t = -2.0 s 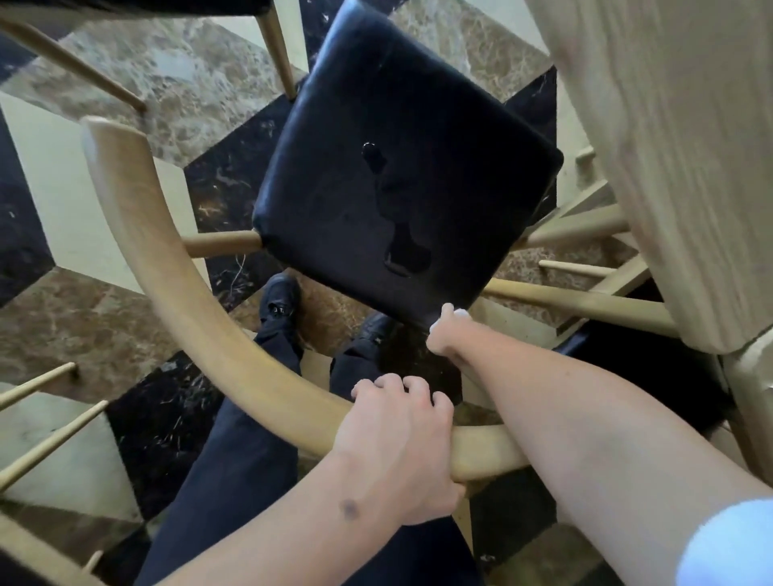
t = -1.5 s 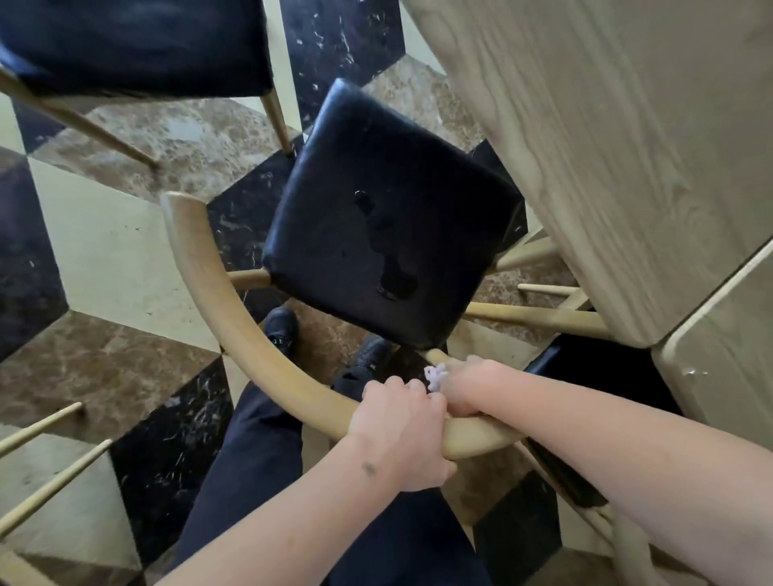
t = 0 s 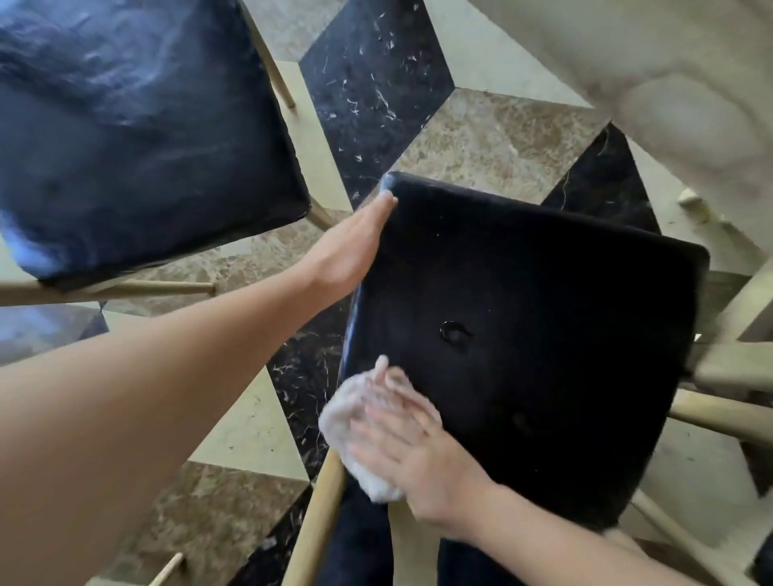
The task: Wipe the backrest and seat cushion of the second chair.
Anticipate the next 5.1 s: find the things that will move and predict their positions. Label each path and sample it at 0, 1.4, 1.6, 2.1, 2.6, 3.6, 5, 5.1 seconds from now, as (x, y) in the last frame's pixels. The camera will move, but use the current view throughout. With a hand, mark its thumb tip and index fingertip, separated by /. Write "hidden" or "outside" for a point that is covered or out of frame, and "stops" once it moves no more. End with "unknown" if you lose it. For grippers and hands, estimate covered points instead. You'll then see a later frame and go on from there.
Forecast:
small white cloth: (368, 429) (469, 502) (461, 434) (653, 271) (444, 448) (549, 473) (380, 243) (331, 350)
left hand: (389, 187)/(394, 198) (399, 358)/(441, 259) (396, 364)/(433, 258) (403, 371)/(442, 257) (401, 372)/(443, 259) (402, 377)/(444, 260) (364, 205)/(361, 177) (366, 219)/(369, 186)
right hand: (391, 473)/(346, 458) (495, 539)/(458, 526) (493, 454)/(454, 444) (641, 318)/(645, 277) (469, 487)/(431, 451) (499, 511)/(551, 455) (363, 286)/(360, 230) (336, 379)/(329, 324)

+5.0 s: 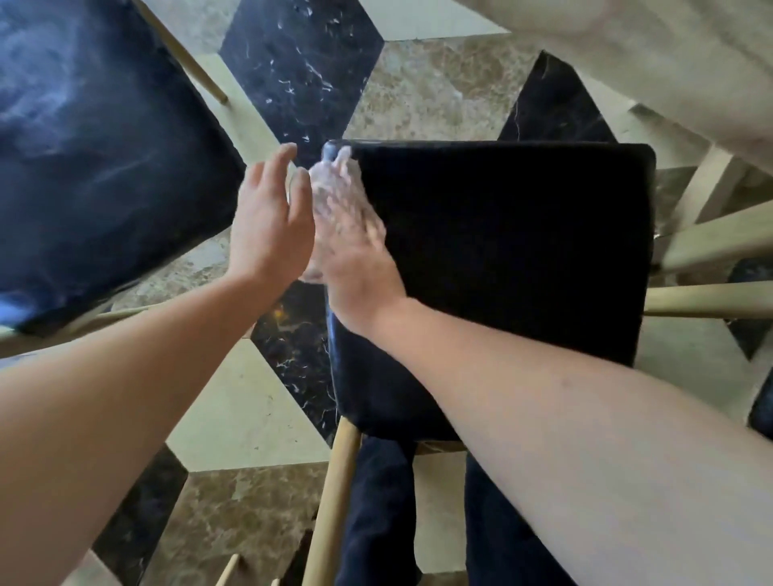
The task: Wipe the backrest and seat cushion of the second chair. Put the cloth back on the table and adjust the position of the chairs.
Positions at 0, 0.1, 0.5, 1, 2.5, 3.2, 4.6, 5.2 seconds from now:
small white cloth: (335, 211) (315, 326) (449, 435) (602, 208) (490, 357) (546, 408) (486, 342) hidden
left hand: (302, 173)/(295, 147) (309, 187)/(306, 155) (374, 306)/(373, 194) (377, 336)/(376, 210) (388, 351)/(380, 211) (381, 352)/(378, 217) (443, 341)/(446, 309) unknown
right hand: (329, 257)/(312, 203) (327, 351)/(307, 301) (494, 454)/(451, 450) (585, 271)/(588, 199) (520, 381)/(473, 354) (499, 439)/(547, 390) (492, 398)/(513, 378) unknown

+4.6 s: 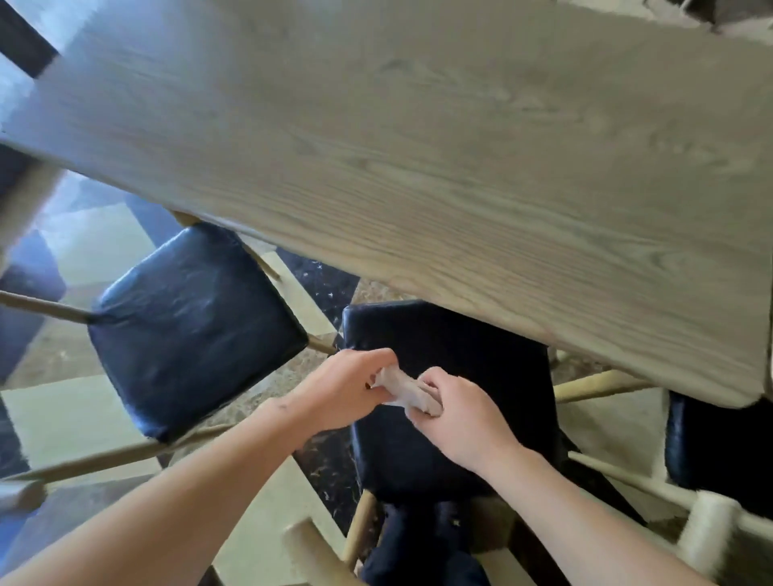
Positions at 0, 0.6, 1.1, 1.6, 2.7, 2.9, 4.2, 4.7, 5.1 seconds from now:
small white cloth: (406, 389) (296, 148) (316, 183) (315, 191) stops
wooden chair with black seat: (196, 326) (196, 326) (196, 326) (196, 326) (204, 328) (207, 327) (228, 278) (215, 271) (232, 273)
left hand: (393, 392)/(392, 379) (255, 139)/(270, 124) (265, 231)/(294, 187) (143, 270)/(166, 202) outside outside (52, 242)/(47, 241) (59, 236)/(54, 243) (74, 296)/(74, 308)
right hand: (409, 409)/(416, 401) (333, 165)/(311, 156) (314, 248)/(314, 188) (198, 299)/(250, 235) unknown

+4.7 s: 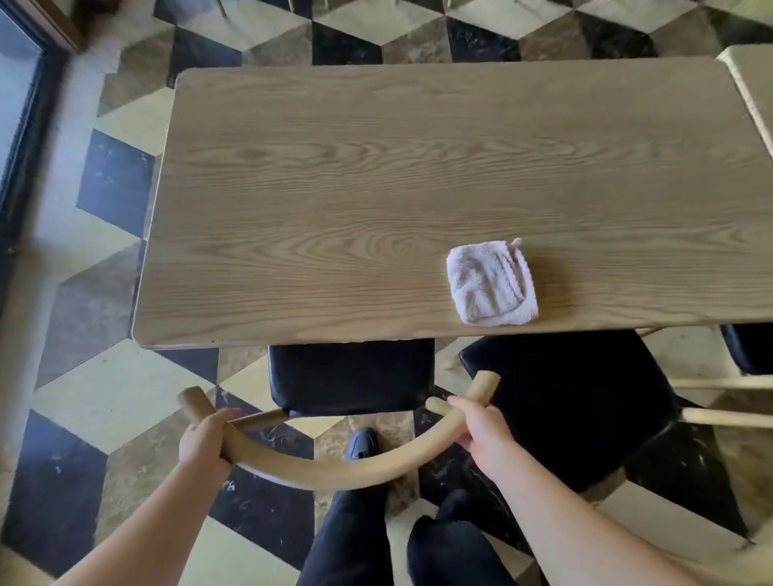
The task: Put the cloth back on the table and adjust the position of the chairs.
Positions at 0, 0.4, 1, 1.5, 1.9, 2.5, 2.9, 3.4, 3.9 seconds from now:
wooden chair with black seat: (574, 399) (574, 399) (572, 390) (561, 386) (562, 386) (552, 370) (547, 371) (548, 374) (549, 358)
wooden chair with black seat: (351, 376) (377, 371) stops
left hand: (244, 413)/(224, 422) (353, 462)/(342, 472) (652, 573)/(595, 558) (651, 535)/(634, 538) (643, 530)/(634, 532) (564, 449)/(540, 444) (546, 404)/(524, 396) (543, 400)/(514, 399) (537, 433)/(520, 428)
right hand: (448, 400)/(464, 402) (560, 440)/(557, 444) outside outside outside outside (749, 402)/(749, 408) (745, 396)/(751, 402) (737, 422)/(741, 440)

